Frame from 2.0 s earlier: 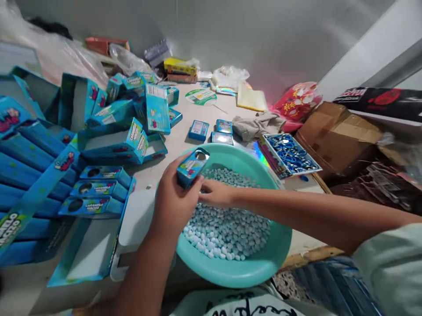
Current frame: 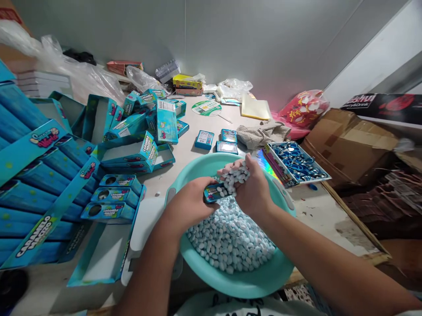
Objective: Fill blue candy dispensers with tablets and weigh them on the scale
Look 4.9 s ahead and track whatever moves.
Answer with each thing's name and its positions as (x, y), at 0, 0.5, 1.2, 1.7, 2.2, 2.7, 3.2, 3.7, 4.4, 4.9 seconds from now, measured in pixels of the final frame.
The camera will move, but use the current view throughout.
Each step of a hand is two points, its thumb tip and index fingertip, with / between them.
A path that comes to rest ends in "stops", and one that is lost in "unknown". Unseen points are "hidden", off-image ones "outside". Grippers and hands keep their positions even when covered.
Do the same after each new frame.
blue candy dispenser tin: (215, 192) (217, 192) (218, 190) (210, 182) (207, 184) (200, 173) (204, 176) (208, 180) (213, 188) (213, 186)
left hand: (219, 204)/(222, 184) (224, 203)/(223, 183) (223, 199)/(220, 188) (216, 190)/(209, 173) (213, 191)/(211, 178) (209, 178)/(200, 167) (210, 181)/(202, 168) (214, 188)/(207, 175) (221, 197)/(219, 181) (220, 196)/(219, 177)
right hand: (246, 152)/(238, 169) (238, 159)/(235, 168) (229, 161)/(225, 168) (225, 164)/(209, 163) (218, 174)/(213, 177) (218, 207)/(222, 198) (212, 218)/(209, 200) (224, 172)/(223, 176) (232, 156)/(232, 162) (234, 158)/(236, 171)

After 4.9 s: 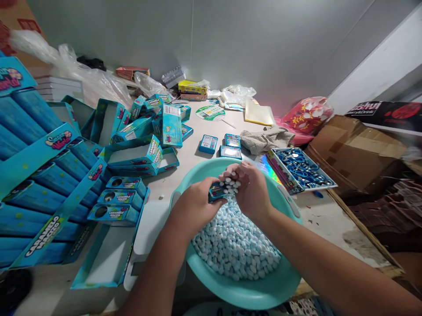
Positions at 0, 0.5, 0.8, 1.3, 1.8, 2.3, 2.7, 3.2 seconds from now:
blue candy dispenser tin: (218, 190) (219, 190) (221, 191) (215, 191) (216, 186) (213, 186) (209, 181) (209, 180)
left hand: (225, 201)/(225, 182) (224, 198)/(223, 179) (223, 197)/(227, 180) (219, 195)/(223, 182) (219, 191)/(222, 179) (219, 191)/(219, 166) (218, 187)/(214, 167) (220, 191)/(210, 169)
right hand: (240, 163)/(242, 176) (245, 160)/(239, 171) (240, 163)/(233, 160) (225, 178)/(222, 178) (232, 165)/(224, 178) (225, 170)/(225, 181) (232, 175)/(223, 167) (223, 182)/(218, 170)

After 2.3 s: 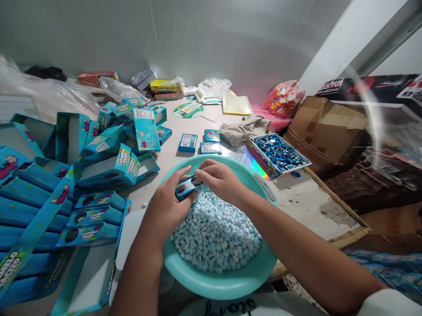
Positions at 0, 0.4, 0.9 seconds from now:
left hand: (194, 191)/(191, 166) (192, 188)/(185, 168) (194, 191)/(180, 171)
right hand: (195, 170)/(198, 180) (201, 174)/(193, 167) (201, 180)/(196, 169)

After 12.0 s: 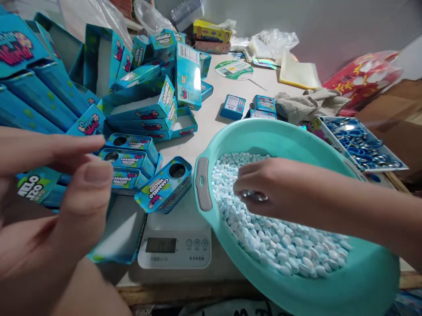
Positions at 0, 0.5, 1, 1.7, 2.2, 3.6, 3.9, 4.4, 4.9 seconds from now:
right hand: (247, 197)/(252, 204) (186, 161)/(188, 166) (182, 161)/(160, 169) (240, 197)/(231, 189) (244, 183)/(244, 194) (194, 190)/(171, 181) (237, 175)/(227, 177) (262, 189)/(253, 201) (259, 183)/(255, 196)

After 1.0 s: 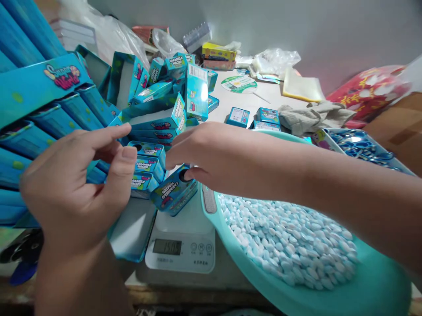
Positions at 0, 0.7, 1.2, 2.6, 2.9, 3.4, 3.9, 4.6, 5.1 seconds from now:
left hand: (134, 151)/(124, 124) (127, 153)/(122, 129) (130, 152)/(130, 138) (178, 180)/(187, 173) (159, 163)/(169, 156) (139, 159)/(151, 144) (134, 162)/(140, 141) (141, 158)/(146, 137) (150, 158)/(155, 140)
right hand: (190, 166)/(172, 172) (244, 203)/(235, 195) (246, 188)/(246, 199) (201, 191)/(181, 183) (240, 181)/(231, 182) (264, 196)/(256, 207) (262, 189)/(258, 202) (239, 193)/(231, 189) (248, 211)/(251, 217)

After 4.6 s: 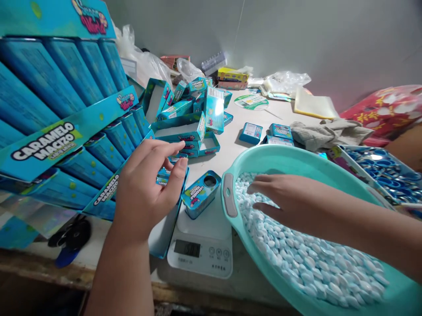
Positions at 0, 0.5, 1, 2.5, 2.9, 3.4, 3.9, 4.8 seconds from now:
blue candy dispenser tin: (201, 193) (201, 193) (201, 193) (201, 193) (201, 193) (201, 193) (149, 235) (155, 198)
left hand: (182, 164)/(187, 148) (186, 164)/(191, 150) (189, 166)/(193, 153) (169, 154)/(167, 133) (170, 152)/(171, 134) (203, 176)/(204, 160) (154, 206)/(117, 170) (159, 203)/(146, 184)
right hand: (257, 202)/(248, 198) (265, 221)/(269, 227) (265, 221)/(266, 228) (263, 187)/(251, 192) (263, 220)/(258, 209) (263, 218)/(262, 209) (267, 212)/(257, 200) (253, 205)/(259, 202)

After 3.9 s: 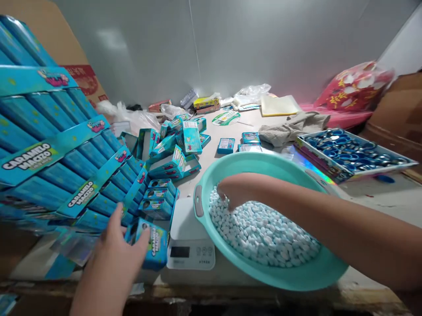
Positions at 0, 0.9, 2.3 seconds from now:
blue candy dispenser tin: (149, 243) (151, 217) (147, 210)
blue candy dispenser tin: (250, 148) (250, 148) (253, 134)
left hand: (148, 221)/(123, 202) (153, 219)/(145, 208) (209, 212)/(181, 190)
right hand: (233, 209)/(226, 201) (228, 206)/(230, 203) (253, 150)/(238, 138)

